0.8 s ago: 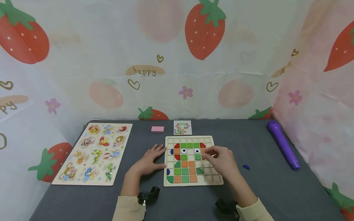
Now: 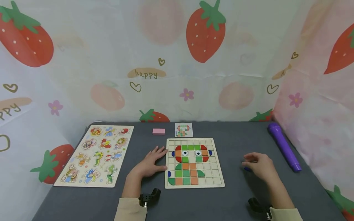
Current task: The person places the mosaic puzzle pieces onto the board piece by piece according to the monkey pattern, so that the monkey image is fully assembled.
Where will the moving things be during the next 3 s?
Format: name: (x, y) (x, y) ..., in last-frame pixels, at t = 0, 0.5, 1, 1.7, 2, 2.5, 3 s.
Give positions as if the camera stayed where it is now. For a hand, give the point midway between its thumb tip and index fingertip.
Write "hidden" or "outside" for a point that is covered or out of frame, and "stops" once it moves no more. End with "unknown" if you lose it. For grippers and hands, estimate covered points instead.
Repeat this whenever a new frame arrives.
small dark blue semicircle puzzle piece: (247, 169) (247, 168) (237, 161) (213, 152) (206, 153) (190, 157) (173, 165)
right hand: (236, 157) (240, 165) (231, 158) (207, 151) (202, 151) (186, 153) (171, 159)

